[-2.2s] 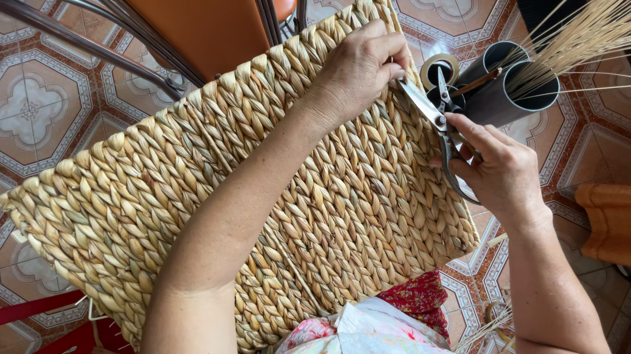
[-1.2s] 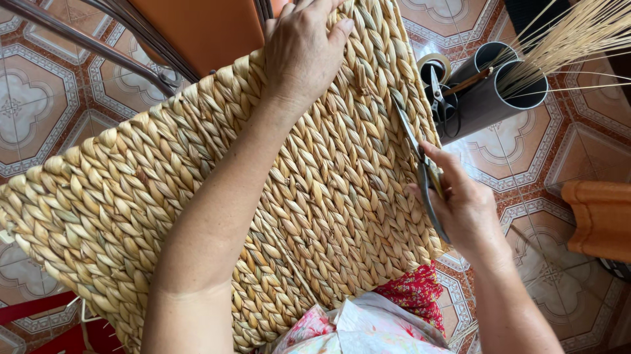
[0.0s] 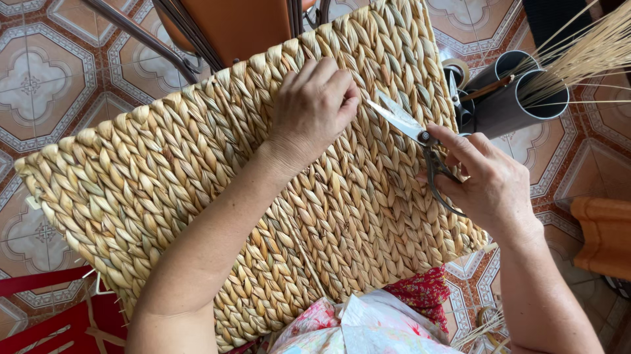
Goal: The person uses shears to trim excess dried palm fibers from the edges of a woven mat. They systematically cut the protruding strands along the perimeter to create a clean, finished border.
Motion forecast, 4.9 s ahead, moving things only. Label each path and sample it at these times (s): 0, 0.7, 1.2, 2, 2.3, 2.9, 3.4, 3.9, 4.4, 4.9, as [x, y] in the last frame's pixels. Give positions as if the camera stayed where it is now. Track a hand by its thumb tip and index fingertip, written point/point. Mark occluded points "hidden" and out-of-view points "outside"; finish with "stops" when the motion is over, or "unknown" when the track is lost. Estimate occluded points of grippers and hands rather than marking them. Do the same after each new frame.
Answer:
woven palm fiber mat: [266, 177] [259, 177] [267, 182] [264, 201] [264, 199] [262, 201] [266, 197] [271, 192] stops
large metal shears with dark handles: [426, 140] [402, 164] [405, 180] [358, 247] [356, 244] [371, 247] [388, 246] [384, 239] [399, 233] [389, 236]
left hand: [353, 90]/[343, 95] [340, 56]/[330, 20] [322, 62]/[314, 50] [291, 185]/[312, 174] [291, 183]/[316, 174] [288, 185]/[311, 179] [345, 170]/[356, 167] [343, 166]/[354, 167] [356, 163]/[362, 159] [378, 152]/[377, 148]
right hand: [432, 175]/[432, 127] [400, 199]/[404, 150] [406, 207]/[401, 173] [358, 282]/[358, 233] [355, 280]/[357, 233] [375, 277]/[374, 235] [381, 276]/[384, 231] [379, 264]/[383, 226] [395, 270]/[400, 232] [399, 256]/[376, 233]

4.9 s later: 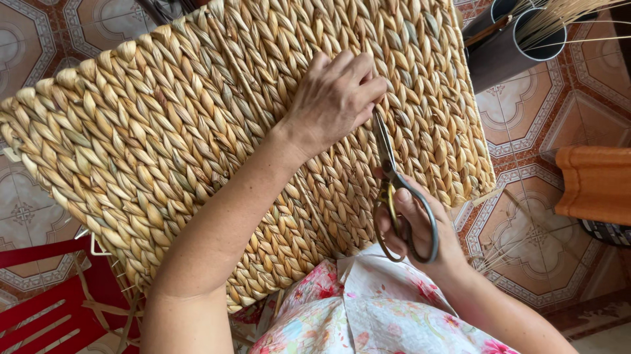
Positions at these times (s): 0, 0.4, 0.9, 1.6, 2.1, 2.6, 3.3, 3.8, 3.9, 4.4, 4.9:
woven palm fiber mat: [268, 140] [263, 137] [261, 145] [260, 145] [255, 147] [242, 166] [247, 144] [232, 140] [227, 145] [237, 99] [179, 159]
large metal shears with dark handles: [390, 173] [460, 150] [446, 178] [446, 185] [469, 192] [376, 202] [530, 40] [532, 2] outside [492, 50] [423, 145]
left hand: [374, 94]/[373, 88] [363, 175]/[364, 118] [410, 100]/[413, 100] [428, 96]/[430, 92] [398, 159]/[422, 120] [99, 122]/[77, 115] [68, 204]/[33, 184] [84, 242]/[84, 233] [83, 243]/[89, 233] [28, 268]/[47, 257] outside
right hand: [403, 189]/[376, 174] [454, 193]/[452, 155] [439, 211]/[455, 166] [441, 213]/[454, 171] [473, 224]/[478, 181] [395, 230]/[381, 190] [509, 74]/[537, 41] [531, 31]/[547, 3] [531, 28]/outside [438, 66]/[412, 68] [460, 31]/[401, 9]

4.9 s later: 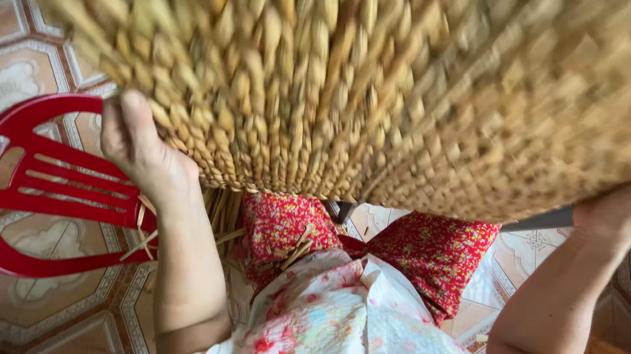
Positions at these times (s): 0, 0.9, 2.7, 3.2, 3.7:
woven palm fiber mat: [404, 103] [405, 129] [407, 144] [348, 108] [305, 81]
large metal shears with dark handles: [557, 217] [613, 207] hidden hidden [444, 114]
left hand: [135, 100]/[156, 111] [244, 141]/[233, 125] [248, 138]/[253, 125] unknown
right hand: outside/[615, 107] [587, 143]/[583, 141] [523, 136]/[521, 131] unknown

